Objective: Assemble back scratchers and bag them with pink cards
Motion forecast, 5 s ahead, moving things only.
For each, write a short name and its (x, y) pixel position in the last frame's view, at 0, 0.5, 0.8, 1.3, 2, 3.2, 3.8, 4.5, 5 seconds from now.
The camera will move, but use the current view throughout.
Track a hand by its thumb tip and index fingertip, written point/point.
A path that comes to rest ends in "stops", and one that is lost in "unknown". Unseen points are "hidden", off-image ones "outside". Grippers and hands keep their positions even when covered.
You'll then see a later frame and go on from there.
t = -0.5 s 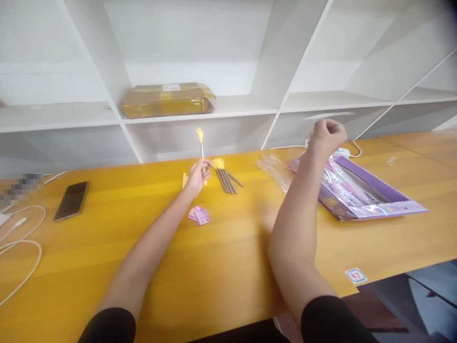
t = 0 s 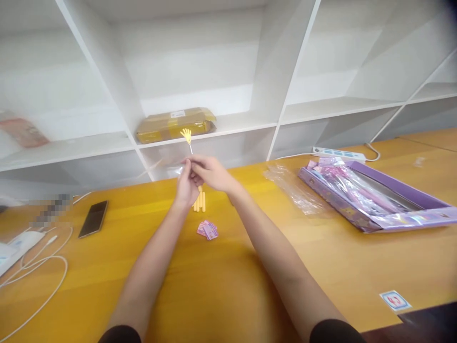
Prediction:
back scratcher with yellow handle: (192, 155) (204, 156) (221, 145) (197, 160) (212, 158) (215, 157) (213, 159) (205, 163) (183, 154)
long clear plastic bag: (175, 171) (188, 158) (177, 153) (117, 142) (98, 150) (106, 154) (114, 158) (136, 158) (112, 154)
left hand: (190, 155)/(196, 165) (205, 158)/(208, 168) (203, 158)/(208, 166) (147, 144)/(155, 153) (165, 146)/(160, 150) (173, 147)/(170, 151) (175, 148)/(173, 153) (194, 153)/(190, 156) (159, 146)/(158, 149)
right hand: (187, 165)/(180, 169) (202, 151)/(210, 166) (218, 129)/(217, 144) (186, 175)/(189, 170) (204, 153)/(221, 171) (206, 153)/(223, 170) (204, 154)/(220, 170) (199, 158)/(203, 149) (221, 151)/(227, 161)

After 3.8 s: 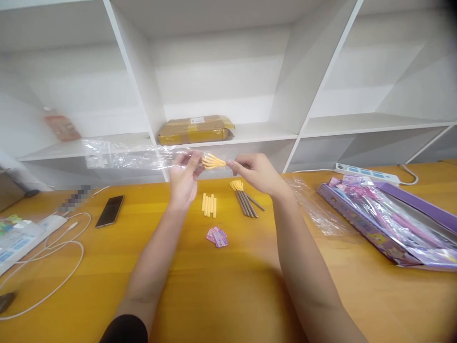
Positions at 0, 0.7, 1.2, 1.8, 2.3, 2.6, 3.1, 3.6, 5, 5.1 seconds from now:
back scratcher with yellow handle: (233, 165) (224, 169) (204, 158) (186, 162) (179, 162) (177, 163) (177, 159) (178, 158) (177, 171) (178, 171)
long clear plastic bag: (143, 156) (161, 157) (141, 152) (159, 162) (164, 162) (168, 162) (168, 156) (170, 155) (166, 172) (169, 170)
left hand: (199, 151)/(194, 156) (215, 158)/(210, 160) (183, 148)/(181, 151) (200, 153)/(197, 156) (204, 155)/(200, 157) (209, 157)/(205, 159) (212, 158)/(209, 157) (211, 159)/(204, 156) (224, 172)/(219, 169) (225, 174)/(220, 172)
right hand: (226, 159)/(238, 177) (218, 163)/(223, 154) (242, 158)/(246, 169) (225, 159)/(227, 163) (222, 162)/(226, 155) (216, 164)/(219, 163) (217, 160)/(223, 171) (227, 158)/(223, 168) (218, 166)/(218, 161) (216, 167)/(218, 169)

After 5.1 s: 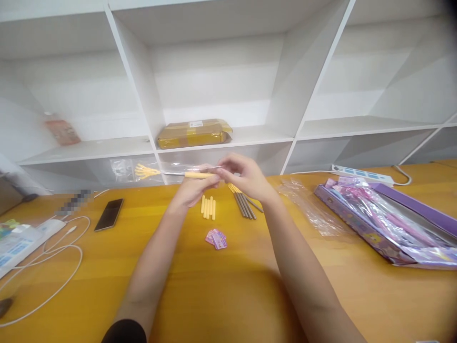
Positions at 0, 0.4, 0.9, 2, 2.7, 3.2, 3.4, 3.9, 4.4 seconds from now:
back scratcher with yellow handle: (179, 173) (185, 167) (186, 169) (185, 162) (179, 142) (197, 134) (196, 133) (201, 136) (212, 140)
long clear plastic bag: (170, 172) (179, 166) (179, 167) (178, 159) (171, 133) (194, 117) (192, 120) (197, 126) (210, 131)
left hand: (224, 177)/(220, 174) (215, 164)/(209, 164) (218, 169)/(212, 167) (225, 172)/(222, 168) (211, 171)/(208, 158) (204, 174)/(214, 161) (206, 171)/(214, 160) (213, 172)/(218, 164) (216, 177)/(223, 162)
right hand: (215, 170)/(218, 172) (220, 162)/(224, 163) (221, 163)/(226, 164) (221, 160)/(223, 165) (210, 165)/(216, 167) (206, 175)/(212, 176) (209, 170)/(212, 172) (213, 170)/(219, 179) (218, 174)/(214, 186)

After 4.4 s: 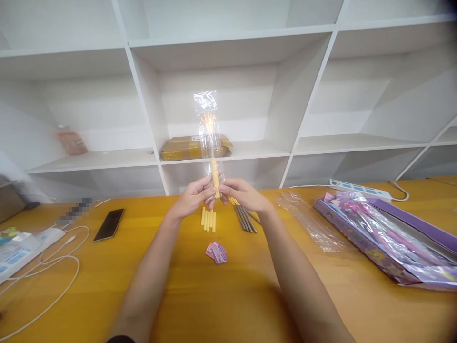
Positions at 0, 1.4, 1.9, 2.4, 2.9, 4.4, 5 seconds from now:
back scratcher with yellow handle: (213, 155) (202, 200) (197, 222) (207, 308) (218, 338) outside (223, 341)
long clear plastic bag: (211, 147) (203, 197) (198, 220) (207, 300) (219, 323) (224, 330) (224, 329)
pink card: hidden hidden hidden (222, 251) hidden (222, 248) (225, 240)
right hand: (218, 187)/(215, 198) (202, 226)/(201, 231) (195, 250)/(197, 256) (221, 260)/(223, 248) unknown

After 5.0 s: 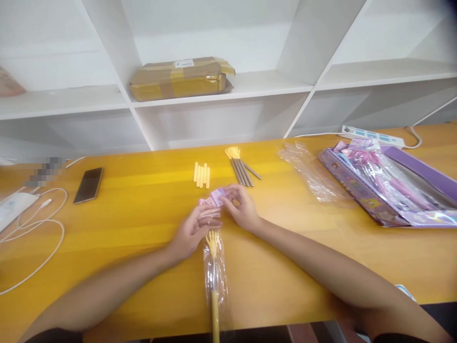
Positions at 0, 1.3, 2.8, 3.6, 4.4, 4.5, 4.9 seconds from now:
long clear plastic bag: (216, 273) (218, 274) (219, 280) stops
pink card: (218, 196) (213, 201) (213, 219) (215, 222) (216, 226) stops
left hand: (211, 224)/(214, 209) (205, 222)/(213, 204) (206, 221)/(216, 205) (216, 225)/(214, 198) (213, 219)/(216, 202) stops
right hand: (221, 198)/(223, 190) (219, 202)/(225, 200) (218, 215)/(210, 208) (215, 206)/(211, 204) (214, 217)/(211, 211) (214, 217)/(211, 211) (213, 221)/(211, 214)

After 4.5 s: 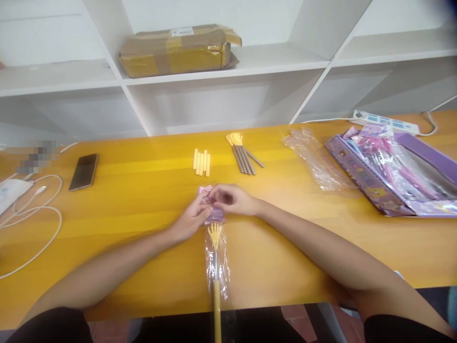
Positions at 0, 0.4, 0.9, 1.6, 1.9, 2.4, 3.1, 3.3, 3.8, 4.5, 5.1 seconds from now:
back scratcher with yellow handle: (216, 278) (216, 278) (216, 277) (220, 277) (236, 273) (392, 168) hidden hidden hidden hidden hidden
long clear plastic bag: (217, 270) (217, 269) (217, 269) (219, 267) (234, 261) (388, 163) hidden hidden hidden hidden hidden
pink card: (215, 215) (215, 216) (213, 212) (215, 215) (230, 207) (370, 138) hidden hidden hidden hidden hidden
metal rod with yellow claw: hidden hidden hidden hidden hidden hidden hidden hidden hidden (261, 144) (248, 131)
yellow handle sleeve: (195, 159) (195, 159) (195, 159) (195, 159) (195, 159) (195, 159) (195, 159) (195, 159) (195, 159) (189, 158) (188, 149)
left hand: (213, 208)/(216, 191) (214, 208)/(215, 193) (217, 210)/(212, 191) (221, 227)/(219, 200) (215, 221)/(218, 198) (215, 219)/(225, 206) (218, 220)/(226, 217) (215, 217)/(222, 218) (187, 162)/(187, 153) (187, 160)/(184, 151) (182, 153)/(186, 157)
right hand: (213, 206)/(210, 200) (212, 210)/(210, 203) (215, 218)/(203, 204) (223, 230)/(221, 229) (233, 274)/(238, 267) (384, 152)/(388, 157) (313, 139)/(311, 141) (265, 138)/(269, 145) (242, 147)/(247, 152) (259, 131)/(262, 139) (251, 126)/(255, 133)

